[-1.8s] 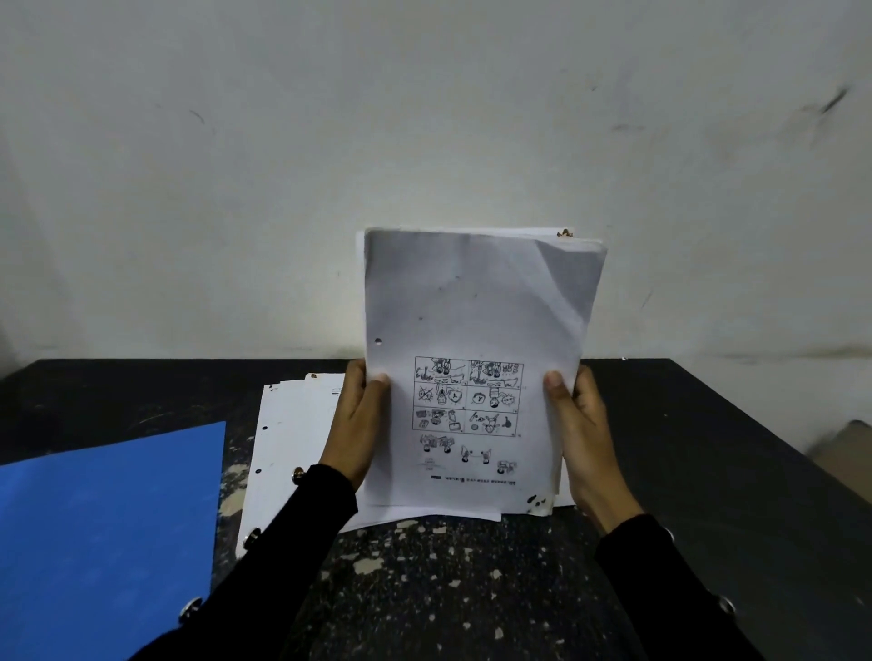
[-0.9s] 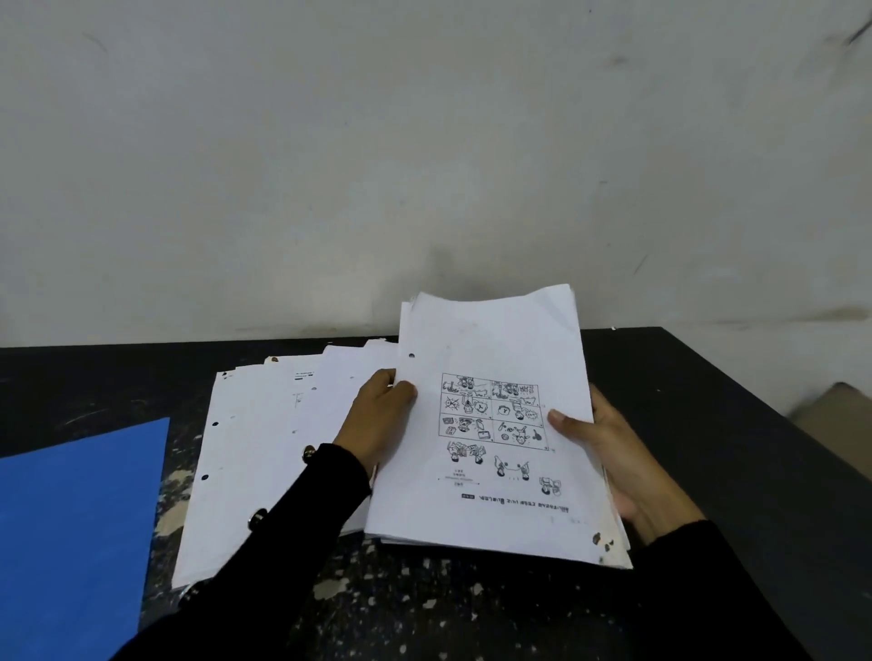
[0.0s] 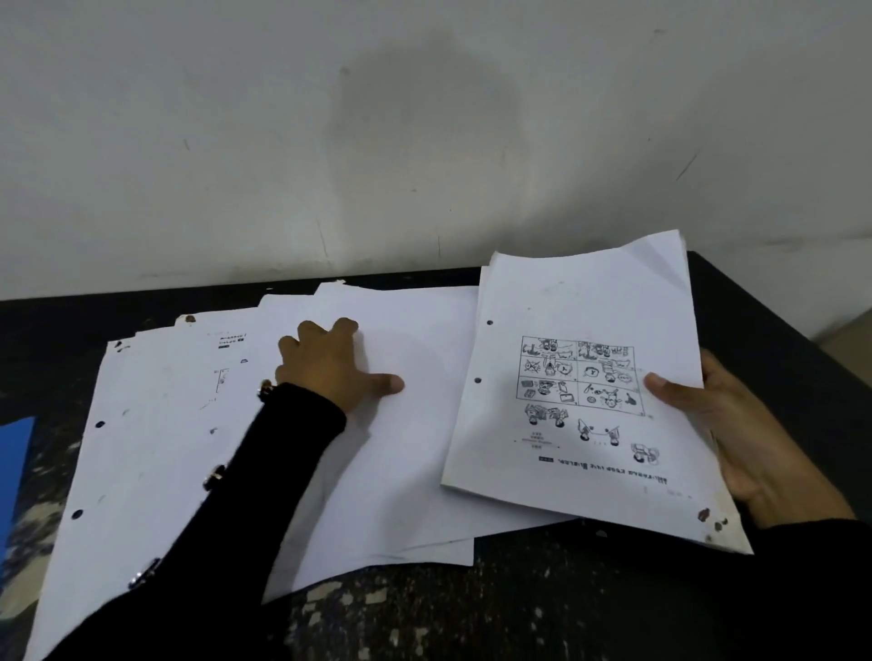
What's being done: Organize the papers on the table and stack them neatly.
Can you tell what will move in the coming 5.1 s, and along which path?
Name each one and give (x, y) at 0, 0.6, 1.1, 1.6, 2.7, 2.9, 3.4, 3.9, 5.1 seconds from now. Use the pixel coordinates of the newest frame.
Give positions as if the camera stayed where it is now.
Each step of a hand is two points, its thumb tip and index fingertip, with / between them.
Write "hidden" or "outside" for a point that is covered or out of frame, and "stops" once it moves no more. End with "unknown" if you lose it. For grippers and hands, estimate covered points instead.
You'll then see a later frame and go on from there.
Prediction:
stack of papers with cartoon page on top: (589, 386) (586, 386) (567, 385) (554, 385) (472, 395) (464, 396) (439, 398) (381, 413) (289, 366)
blank white hole-punched sheets: (402, 429) (400, 427) (390, 427) (371, 410) (306, 432) (294, 435) (275, 438) outside hidden
left hand: (401, 380)/(348, 322) (390, 385)/(334, 303) (386, 385)/(327, 311) (335, 370)/(310, 362) (284, 373)/(254, 357) (283, 371)/(256, 358) (269, 319)/(293, 345) (281, 384)/(271, 343) (58, 315)/(40, 224)
right hand: (644, 386)/(646, 346) (644, 384)/(641, 342) (626, 383)/(625, 340) (606, 380)/(602, 338) (525, 385)/(526, 338) (519, 387)/(519, 340) (500, 392)/(499, 339) (461, 398)/(469, 337) (452, 338)/(493, 254)

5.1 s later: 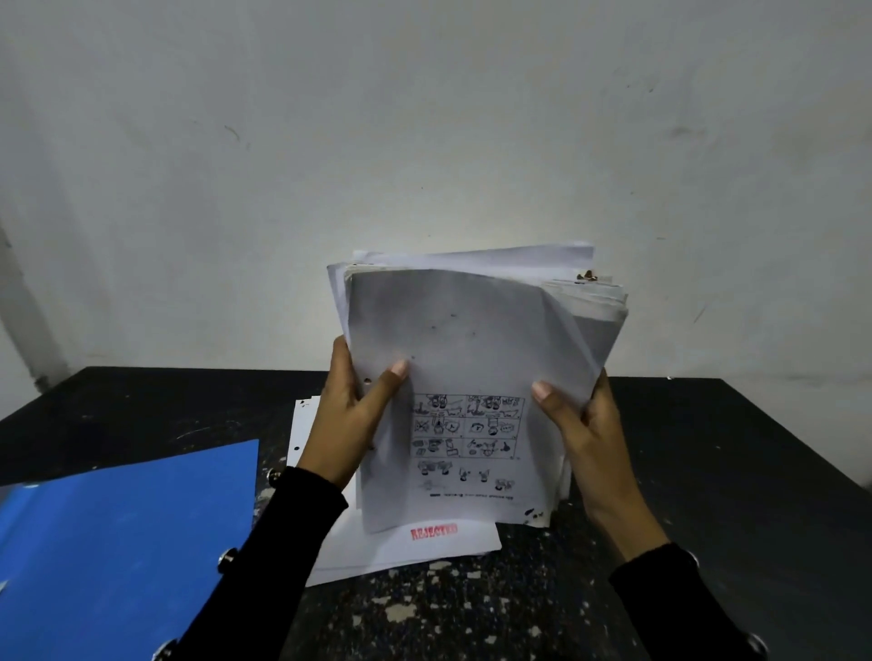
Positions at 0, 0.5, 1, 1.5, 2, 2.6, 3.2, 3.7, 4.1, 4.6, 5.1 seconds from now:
stack of papers with cartoon page on top: (471, 395) (470, 391) (473, 390) (473, 394) (467, 395) (465, 382) (450, 374) (422, 436) (431, 448) (444, 446) (458, 448)
white sheets with red REJECTED stamp: (388, 538) (388, 538) (388, 538) (388, 538) (388, 538) (388, 538) (388, 538) (388, 538) (388, 538) (388, 538) (335, 460)
left hand: (402, 364)/(385, 333) (402, 347)/(385, 336) (393, 311)/(379, 236) (393, 309)/(375, 250) (386, 371)/(397, 362) (390, 394)/(386, 379) (390, 413)/(385, 399) (345, 424)/(351, 425) (338, 445)/(313, 438) (347, 447)/(322, 434) (357, 455)/(327, 438)
right hand: (541, 389)/(559, 357) (552, 363)/(566, 350) (553, 300)/(575, 215) (569, 302)/(588, 263) (556, 375)/(537, 373) (533, 402)/(536, 392) (508, 411)/(512, 390) (462, 450)/(463, 409) (467, 457)/(466, 422) (482, 454)/(479, 416) (494, 453)/(490, 419)

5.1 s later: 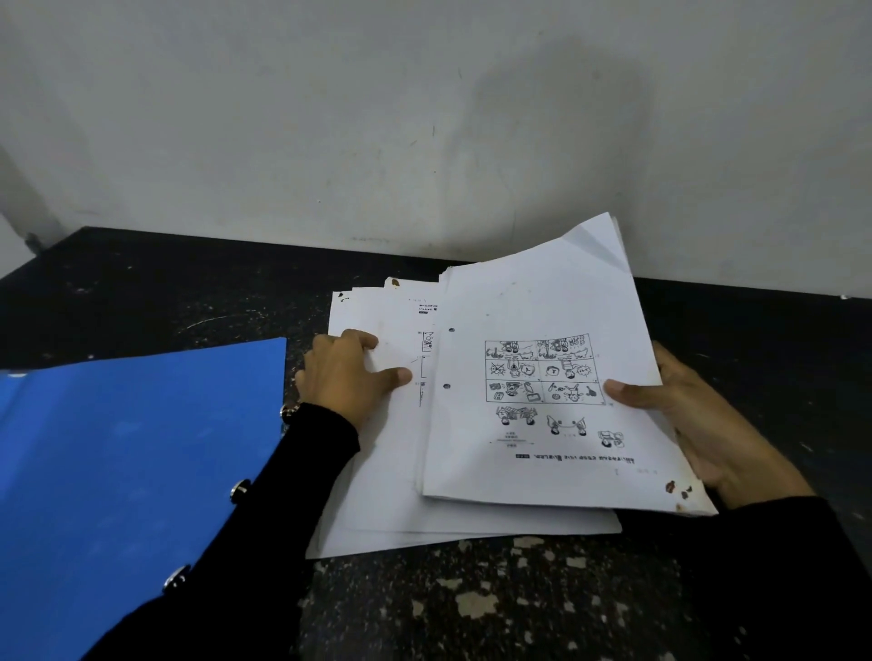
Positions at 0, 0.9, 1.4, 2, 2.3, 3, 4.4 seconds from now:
stack of papers with cartoon page on top: (548, 376) (533, 374) (548, 376) (550, 377) (550, 378) (547, 376) (495, 373)
white sheets with red REJECTED stamp: (398, 429) (373, 414) (387, 413) (392, 425) (389, 427) (386, 426) (358, 472)
left hand: (412, 372)/(372, 344) (393, 372)/(367, 357) (407, 363)/(391, 347) (411, 370)/(389, 336) (411, 355)/(378, 310) (408, 349)/(389, 350) (417, 323)/(405, 325)
right hand: (603, 392)/(598, 341) (587, 390)/(583, 336) (600, 389)/(597, 340) (598, 396)/(597, 343) (598, 394)/(602, 345) (603, 391)/(602, 340) (555, 394)/(554, 336)

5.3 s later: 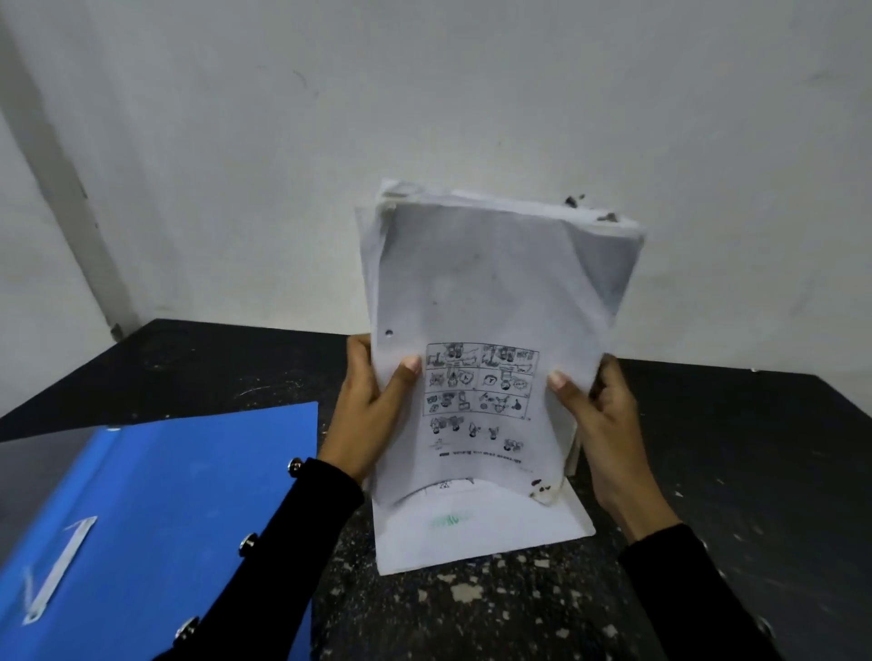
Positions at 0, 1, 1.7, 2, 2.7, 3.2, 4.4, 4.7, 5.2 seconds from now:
stack of papers with cartoon page on top: (485, 348) (465, 438) (466, 462) (465, 461) (466, 461) (514, 422) (572, 480) (587, 501) (595, 507)
white sheets with green stamp: (470, 525) (470, 525) (470, 525) (385, 403) (387, 396) hidden hidden hidden hidden
left hand: (416, 356)/(399, 343) (413, 428)/(388, 412) (418, 447)/(390, 425) (417, 451)/(392, 426) (415, 447)/(399, 424) (427, 419)/(404, 373) (455, 437)/(451, 397) (453, 356)/(418, 293) (465, 330)/(468, 245)
right hand: (552, 375)/(564, 348) (511, 405)/(517, 387) (503, 424)/(522, 410) (500, 425)/(520, 410) (503, 428)/(518, 406) (618, 401)/(623, 375) (713, 446)/(718, 417) (818, 410)/(842, 326) (809, 364)/(853, 275)

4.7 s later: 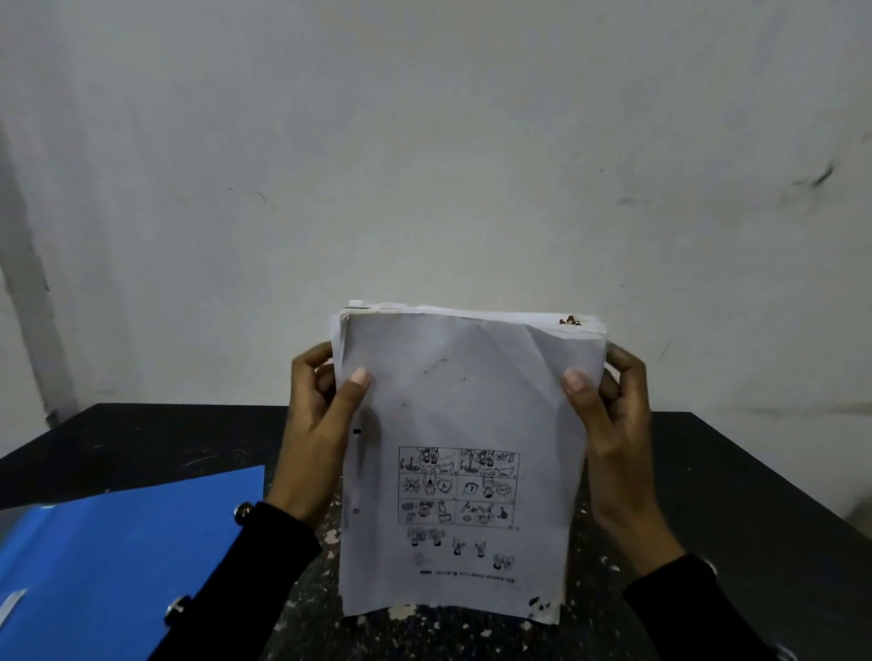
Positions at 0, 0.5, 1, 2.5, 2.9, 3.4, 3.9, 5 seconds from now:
stack of papers with cartoon page on top: (462, 463) (464, 462) (465, 463) (461, 464) (462, 465) (461, 464) (457, 445) (458, 449)
left hand: (368, 372)/(345, 335) (376, 355)/(374, 300) (382, 354)/(380, 305) (367, 353)/(348, 311) (373, 357)/(327, 298) (374, 363)/(352, 314) (365, 351)/(359, 327) (370, 363)/(330, 310)
right hand: (576, 380)/(593, 337) (565, 354)/(576, 304) (567, 353)/(575, 315) (571, 366)/(557, 362) (574, 366)/(557, 363) (578, 367)/(556, 369) (566, 347)/(554, 362) (564, 361)/(566, 353)

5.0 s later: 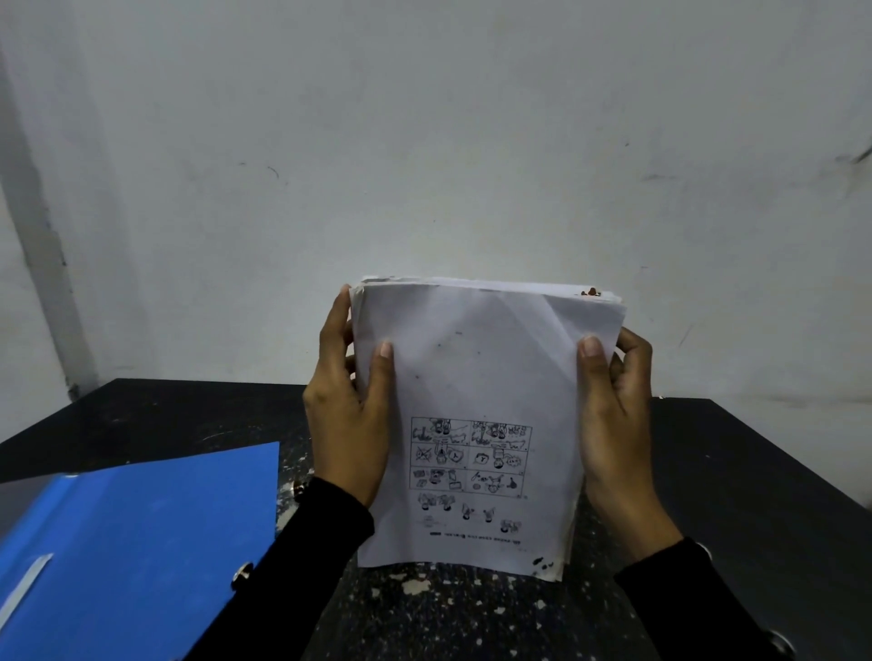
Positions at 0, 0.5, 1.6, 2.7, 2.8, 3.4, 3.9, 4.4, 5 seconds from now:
stack of papers with cartoon page on top: (477, 428) (476, 428) (474, 426) (476, 411) stops
left hand: (388, 339)/(346, 283) (376, 333)/(351, 303) (383, 374)/(396, 379) (377, 388)/(383, 393) (378, 387)/(384, 391) (383, 414)/(386, 414) (379, 455)/(384, 458) (379, 454)/(384, 453) (382, 387)/(387, 401)
right hand: (589, 339)/(590, 332) (591, 339)/(591, 330) (583, 359)/(559, 375) (562, 404)/(558, 389) (562, 402)/(556, 390) (558, 409)/(548, 407) (555, 413)/(548, 419) stops

